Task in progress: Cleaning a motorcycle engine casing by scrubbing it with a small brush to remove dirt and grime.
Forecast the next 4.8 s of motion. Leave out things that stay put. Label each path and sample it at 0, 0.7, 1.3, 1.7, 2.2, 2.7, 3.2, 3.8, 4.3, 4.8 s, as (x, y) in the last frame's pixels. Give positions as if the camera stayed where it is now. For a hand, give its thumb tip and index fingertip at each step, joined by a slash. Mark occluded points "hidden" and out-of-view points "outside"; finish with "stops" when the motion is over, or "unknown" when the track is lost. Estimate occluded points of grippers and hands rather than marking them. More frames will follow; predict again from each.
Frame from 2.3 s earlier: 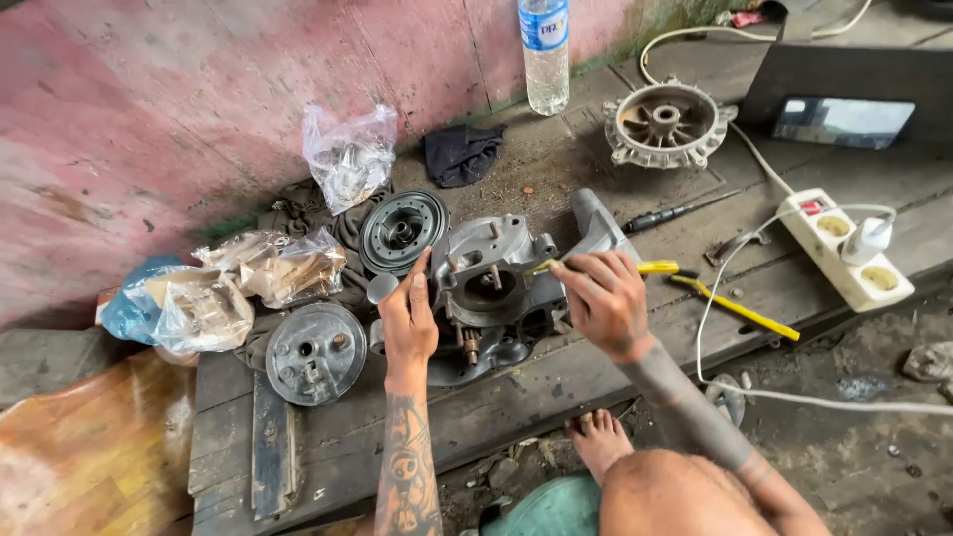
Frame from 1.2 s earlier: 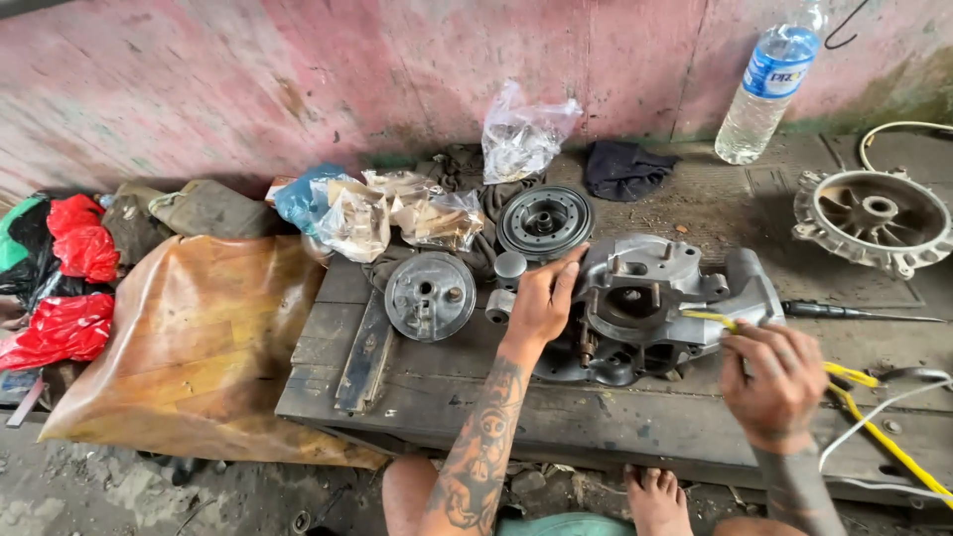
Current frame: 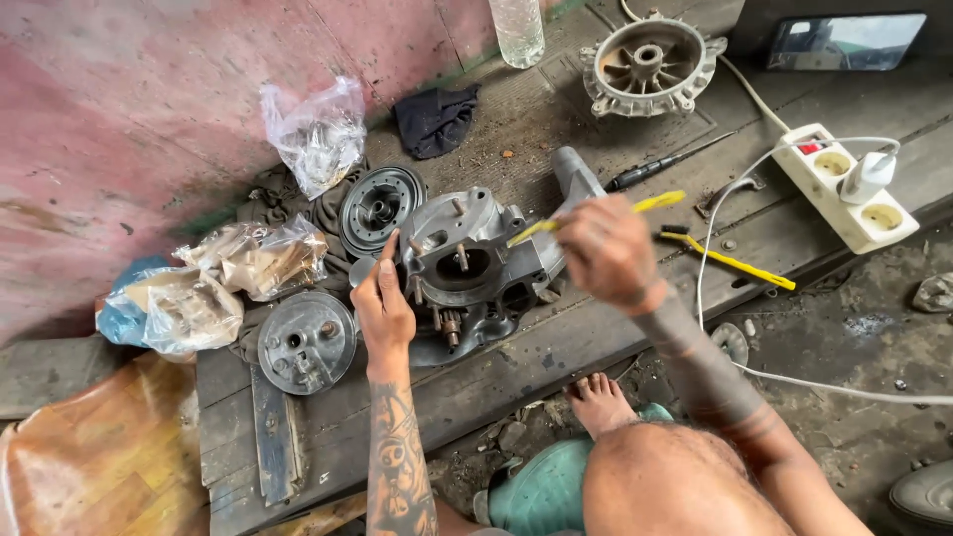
small yellow-handled brush: (599, 213) (633, 210) (612, 220) (612, 229) (608, 219) (601, 220) (593, 221) (586, 237) (582, 272) (586, 272)
right hand: (564, 225)/(562, 242) (598, 214)/(604, 235) (584, 220)/(597, 233) (577, 231)/(587, 238) (578, 217)/(582, 228) (571, 228)/(575, 230) (558, 227)/(565, 238) (555, 238)/(566, 247) (548, 276)/(552, 264) (558, 278)/(561, 269)

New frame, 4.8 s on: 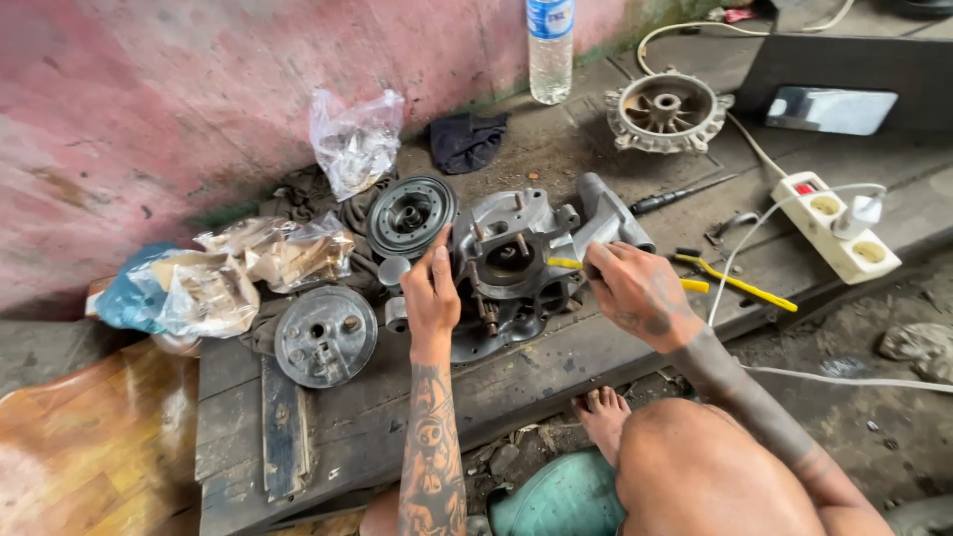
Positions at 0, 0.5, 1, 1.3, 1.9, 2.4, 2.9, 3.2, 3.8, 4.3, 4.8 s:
small yellow-handled brush: (625, 275) (632, 263) (632, 268) (637, 264) (636, 245) (631, 235) (656, 224) (654, 230) (645, 238) (653, 234) (620, 259)
right hand: (598, 281)/(602, 271) (607, 275)/(606, 263) (605, 281)/(602, 270) (606, 272)/(613, 262) (611, 268)/(610, 273) (606, 252)/(605, 251) (622, 224)/(628, 240) (622, 239)/(630, 248) (626, 237)/(615, 251) (618, 244)/(620, 240) (584, 270)/(582, 278)

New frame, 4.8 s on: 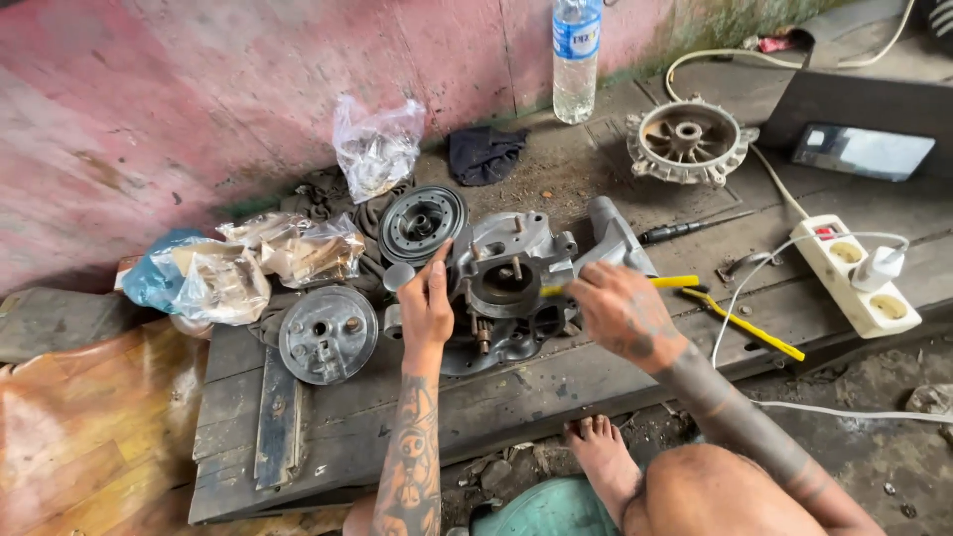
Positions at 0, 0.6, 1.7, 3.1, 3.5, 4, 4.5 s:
small yellow-handled brush: (618, 284) (640, 258) (609, 280) (631, 302) (647, 293) (640, 290) (637, 301)
left hand: (431, 260)/(444, 238) (433, 260)/(445, 238) (434, 272)/(448, 249) (355, 282)/(381, 275) (449, 300)/(448, 301) (376, 290)/(385, 285) (330, 309)/(356, 318)
right hand: (581, 292)/(578, 300) (601, 261)/(589, 260) (578, 284)/(568, 279) (602, 294)/(592, 290) (607, 288)/(601, 284) (603, 289)/(599, 287) (597, 297)/(591, 297)

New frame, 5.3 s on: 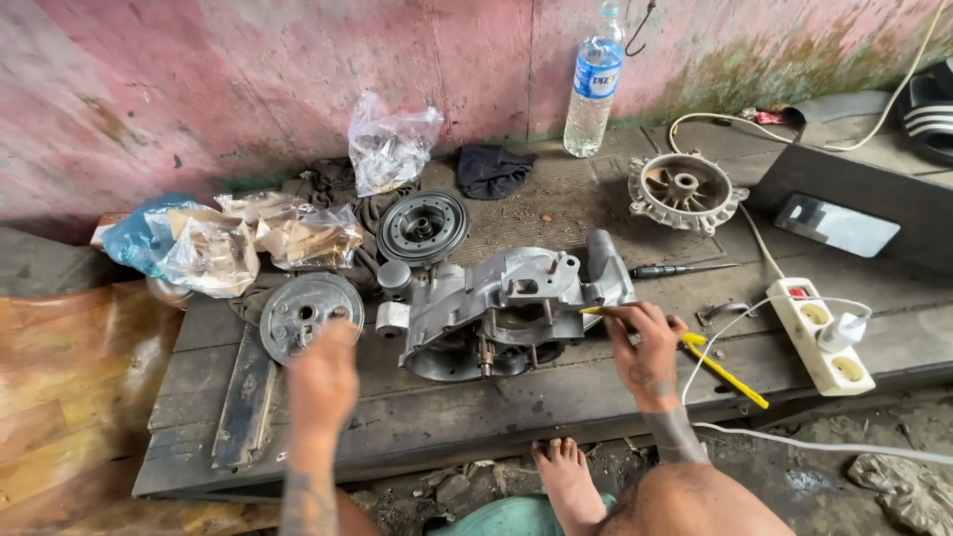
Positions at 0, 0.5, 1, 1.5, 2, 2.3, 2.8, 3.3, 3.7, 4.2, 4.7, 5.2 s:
small yellow-handled brush: (640, 323) (658, 325) (644, 298) (624, 305) (628, 298) (627, 296) (652, 299) (638, 304) (644, 316) (614, 319) (604, 314) (560, 318)
left hand: (345, 335)/(360, 333) (440, 317)/(443, 299) (488, 318)/(468, 261) (477, 307)/(465, 253) (478, 305)/(461, 252) (475, 303)/(458, 251) (470, 295)/(456, 247) (469, 293)/(454, 247) (471, 295)/(453, 245) (471, 294)/(454, 246) (475, 290)/(458, 243) (479, 294)/(461, 246)
right hand: (608, 316)/(602, 311) (612, 312)/(613, 309) (595, 299)/(590, 307) (591, 292)/(586, 299) (591, 288)/(590, 290) (590, 288)/(587, 288) (614, 285)/(611, 288) (606, 288)/(597, 285) (616, 293)/(615, 285) (578, 310)/(577, 310) (568, 322)/(563, 322) (532, 329)/(512, 322)

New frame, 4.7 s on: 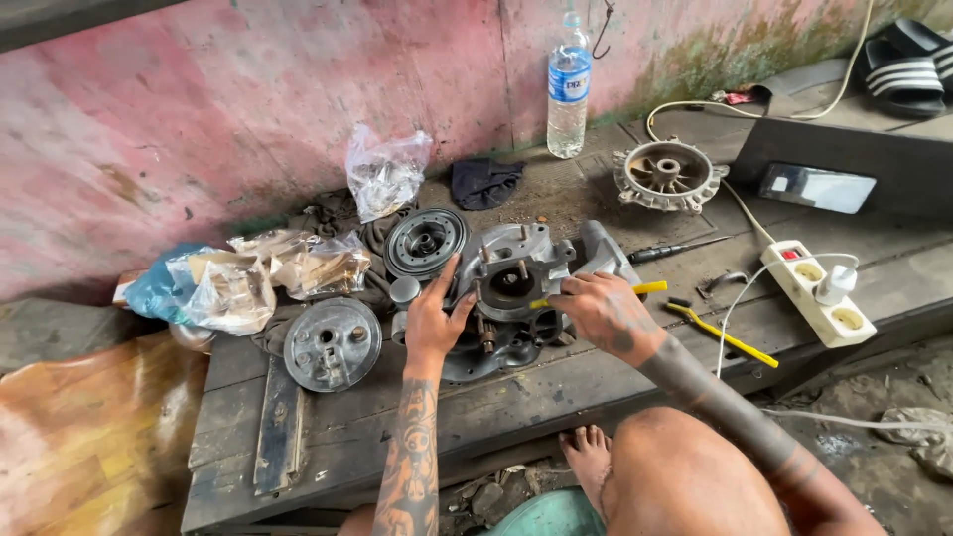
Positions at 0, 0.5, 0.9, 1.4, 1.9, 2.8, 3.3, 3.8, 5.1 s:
small yellow-handled brush: (599, 295) (559, 305) (556, 297) (614, 292) (655, 274) (643, 270) (644, 260) (624, 277) (622, 269)
right hand: (566, 307)/(562, 309) (534, 319)/(514, 316) (525, 304)/(518, 302) (575, 282)/(568, 280) (620, 265)/(617, 266) (600, 269)/(599, 277) (609, 255)/(609, 262) (587, 271)/(586, 277) (583, 272)/(584, 273)

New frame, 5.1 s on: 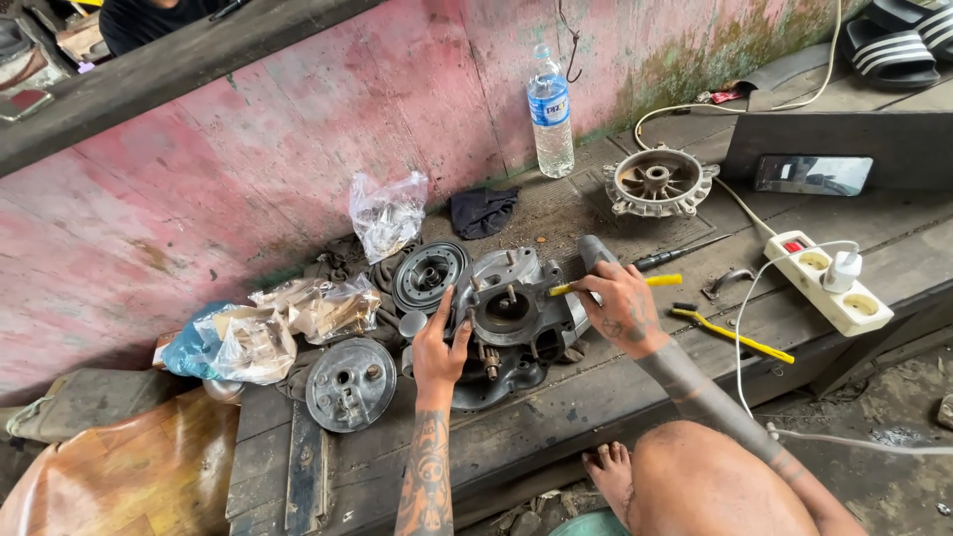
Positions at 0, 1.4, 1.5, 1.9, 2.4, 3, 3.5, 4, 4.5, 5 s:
small yellow-handled brush: (614, 283) (613, 280) (637, 278) (645, 278) (607, 284) (605, 296) (605, 301) (605, 295) (626, 288) (649, 289)
right hand: (577, 289)/(577, 290) (578, 283)/(571, 284) (599, 275)/(595, 277) (609, 278)/(607, 280) (573, 286)/(570, 289) (566, 292)/(566, 299) (564, 299)/(568, 304) (565, 292)/(569, 301) (590, 282)/(584, 288) (615, 294)/(606, 289)

